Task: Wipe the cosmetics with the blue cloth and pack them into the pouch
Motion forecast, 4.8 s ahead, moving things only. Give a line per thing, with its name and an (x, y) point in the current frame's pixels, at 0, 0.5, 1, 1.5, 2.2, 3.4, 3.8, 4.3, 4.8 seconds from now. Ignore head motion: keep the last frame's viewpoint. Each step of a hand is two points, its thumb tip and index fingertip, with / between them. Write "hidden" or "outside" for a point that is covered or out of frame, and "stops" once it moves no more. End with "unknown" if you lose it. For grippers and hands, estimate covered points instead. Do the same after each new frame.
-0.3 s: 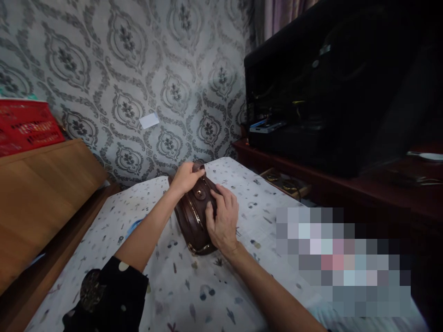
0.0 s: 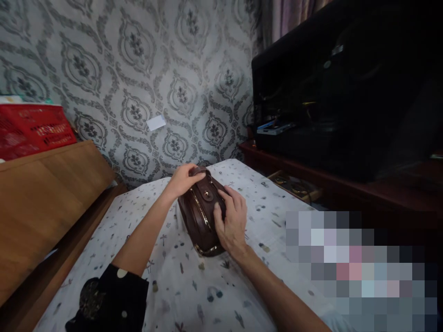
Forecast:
brown leather zippered pouch: (204, 212) (203, 210) (205, 211) (206, 211) (209, 211) (209, 203) stops
left hand: (205, 174)/(200, 176) (191, 182)/(186, 191) (203, 181)/(202, 177) (210, 174)/(206, 179) (218, 193)/(208, 172) (222, 219)/(224, 215) stops
right hand: (219, 203)/(216, 191) (206, 208)/(210, 193) (232, 200)/(230, 190) (225, 198)/(220, 188) (226, 197)/(224, 189) (230, 196)/(225, 189) (225, 194)/(219, 187) (223, 194)/(216, 182) (229, 213)/(231, 196)

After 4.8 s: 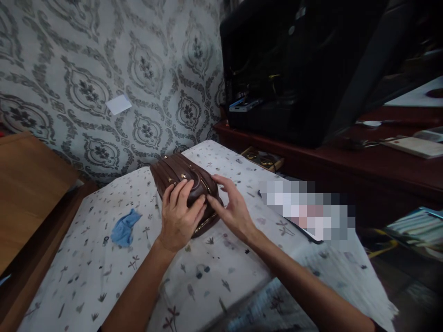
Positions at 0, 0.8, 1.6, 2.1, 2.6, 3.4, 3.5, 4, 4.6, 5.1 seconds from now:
left hand: (202, 202)/(204, 196) (186, 190)/(192, 181) (175, 176)/(171, 183) (189, 161)/(186, 167) (195, 166)/(188, 173) (174, 173)/(169, 184) (174, 175)/(170, 185) (190, 177)/(190, 165) (197, 168)/(195, 177) (181, 180)/(176, 188)
right hand: (209, 193)/(210, 177) (204, 203)/(213, 175) (200, 203)/(213, 176) (202, 205)/(203, 185) (201, 206)/(204, 185) (200, 204)/(211, 181) stops

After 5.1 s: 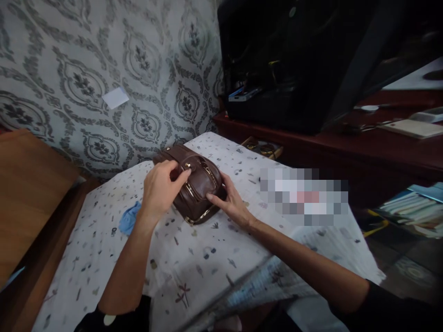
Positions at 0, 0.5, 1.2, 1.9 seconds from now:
left hand: (187, 169)/(182, 176) (193, 190)/(196, 195) (207, 176)/(214, 166) (200, 189)/(203, 175)

